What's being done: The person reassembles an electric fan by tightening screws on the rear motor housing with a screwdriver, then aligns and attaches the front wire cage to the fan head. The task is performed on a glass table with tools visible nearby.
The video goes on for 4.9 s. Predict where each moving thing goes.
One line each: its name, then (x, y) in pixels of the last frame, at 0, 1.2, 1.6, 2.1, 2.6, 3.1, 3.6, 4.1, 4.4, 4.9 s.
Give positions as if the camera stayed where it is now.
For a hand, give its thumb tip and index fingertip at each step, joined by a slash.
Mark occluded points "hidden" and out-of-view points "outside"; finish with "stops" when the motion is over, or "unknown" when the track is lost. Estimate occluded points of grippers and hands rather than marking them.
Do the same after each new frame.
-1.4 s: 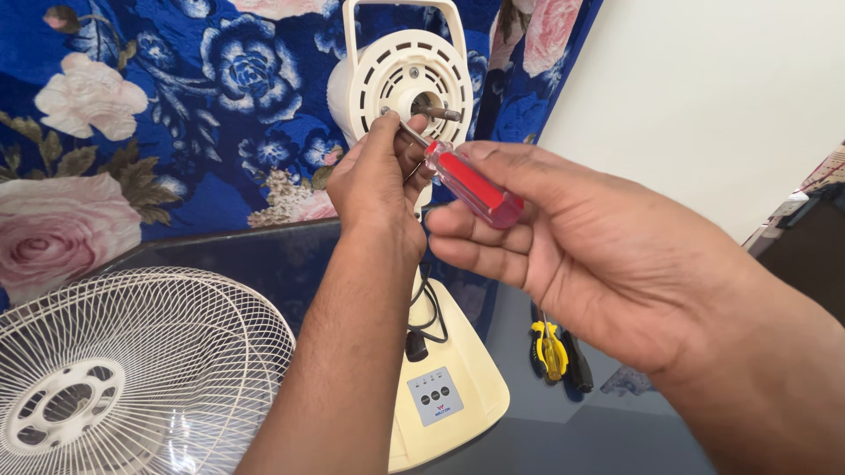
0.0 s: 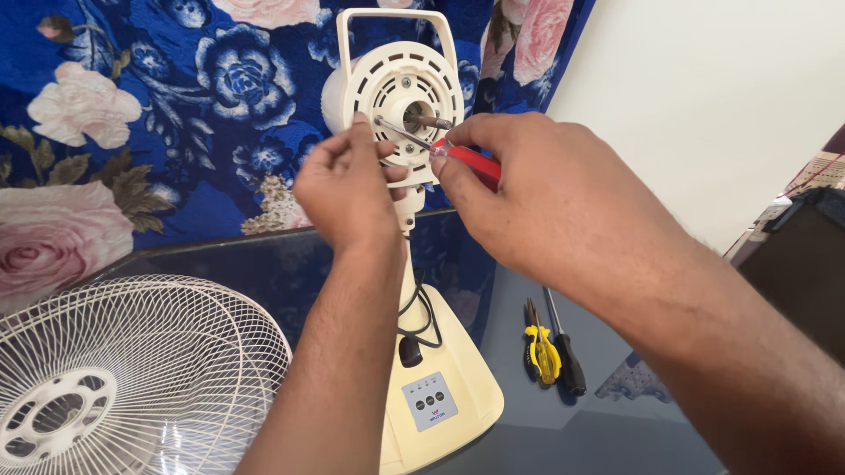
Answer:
red-handled screwdriver: (453, 154) (429, 158) (441, 174) (460, 239) (533, 322) (513, 353) (512, 356) (533, 346) (519, 341) (519, 341)
left hand: (362, 122)/(370, 137) (335, 25)/(370, 35) (343, 37)/(353, 32) (393, 206)/(404, 226) (524, 321)/(521, 315) (515, 369)/(506, 355) (520, 379)/(513, 362) (514, 369)/(501, 361) (451, 362)/(444, 359) (265, 349)/(263, 345)
right hand: (443, 165)/(466, 159) (441, 162)/(446, 210) (436, 183)/(467, 211) (502, 262)/(472, 259) (535, 339)/(517, 332) (514, 388)/(505, 370) (517, 388)/(508, 378) (525, 361)/(525, 355) (462, 355)/(464, 361) (344, 349)/(353, 348)

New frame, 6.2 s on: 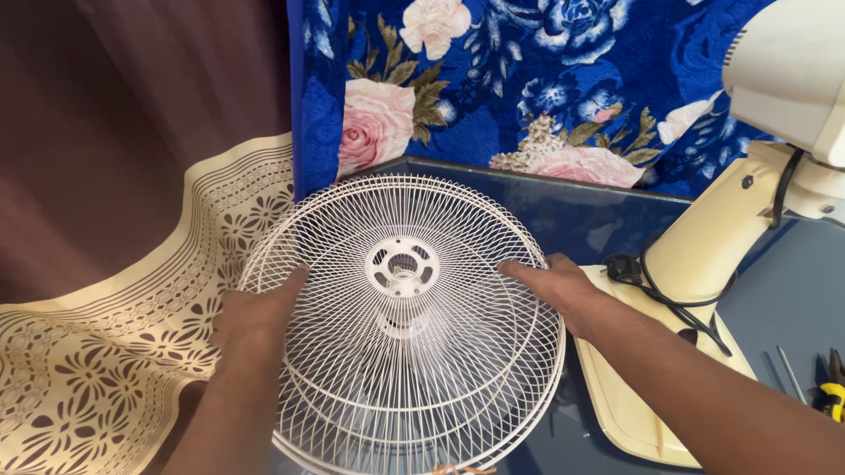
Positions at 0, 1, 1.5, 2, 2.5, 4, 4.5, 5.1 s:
white wire fan cage with slotted hub: (401, 284) (405, 279) (406, 170) (454, 99) (465, 194) (832, 175) outside outside
left hand: (308, 274)/(245, 309) (307, 274)/(260, 305) (278, 189)/(221, 212) (212, 110)/(192, 128) (129, 219)/(226, 198) (478, 114)/(477, 106) (573, 53)/(557, 41) (608, 31)/(588, 30)
right hand: (500, 267)/(547, 265) (499, 259)/(543, 253) (529, 137)/(614, 107) (749, 1)/(642, 15) (716, 95)/(671, 78) outside outside outside

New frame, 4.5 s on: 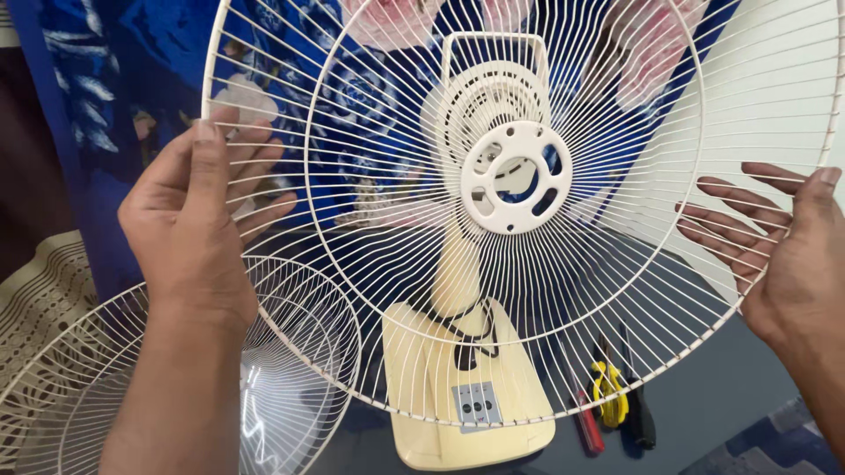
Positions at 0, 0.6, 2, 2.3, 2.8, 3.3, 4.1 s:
white wire fan cage with slotted hub: (515, 177) (532, 162) (510, 143) (510, 142) (507, 140) (510, 144) (502, 145)
left hand: (212, 128)/(234, 114) (225, 111)/(249, 106) (243, 93)/(262, 93) (241, 83)/(262, 83) (242, 85)/(263, 83) (500, 187)/(478, 123) (509, 168)/(522, 122)
right hand: (839, 175)/(752, 169) (831, 158)/(754, 150) (775, 113)/(702, 125) (772, 123)/(698, 132) (761, 129)/(702, 133) (557, 161)/(573, 164) (516, 154)/(526, 193)

